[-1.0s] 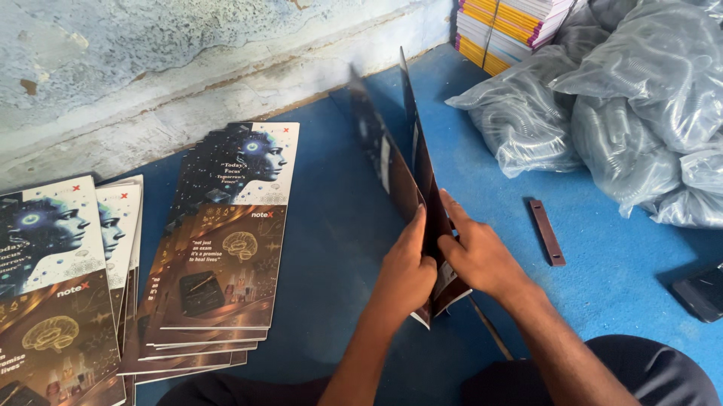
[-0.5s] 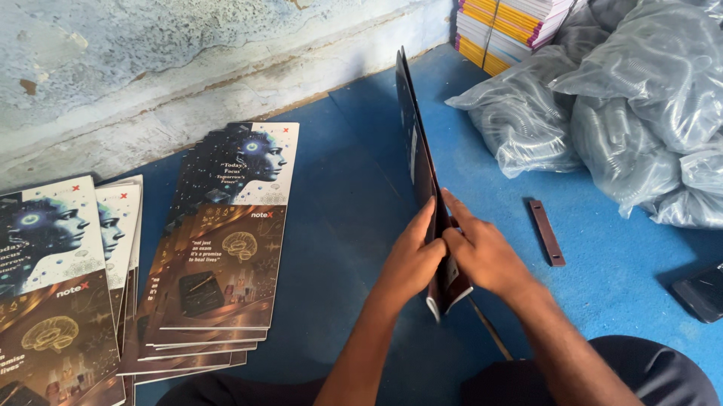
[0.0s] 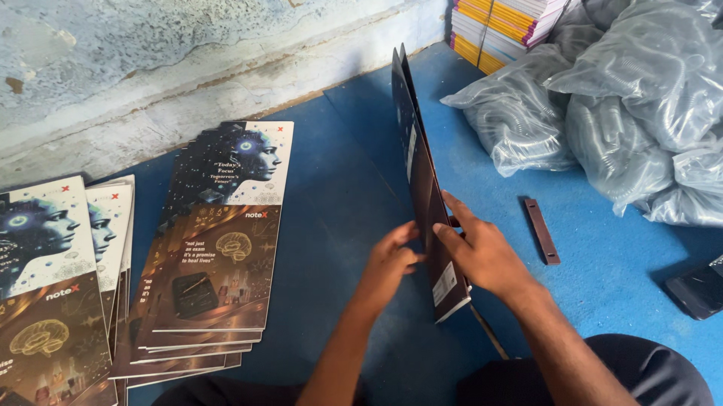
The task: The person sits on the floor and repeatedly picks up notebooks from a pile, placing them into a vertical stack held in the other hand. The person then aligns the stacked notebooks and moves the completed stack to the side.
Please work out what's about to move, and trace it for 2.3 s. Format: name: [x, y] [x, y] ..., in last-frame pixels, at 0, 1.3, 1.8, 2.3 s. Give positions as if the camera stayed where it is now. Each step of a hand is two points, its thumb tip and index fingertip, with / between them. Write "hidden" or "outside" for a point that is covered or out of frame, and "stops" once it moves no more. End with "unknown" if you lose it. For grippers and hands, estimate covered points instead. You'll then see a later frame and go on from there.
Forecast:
noteX notebook with face and brain cover: [233, 218] [231, 219] [242, 219] [258, 214]
left hand: [413, 253]/[412, 221] [217, 302]/[179, 285] [230, 304]/[189, 295] [231, 281]/[224, 271]

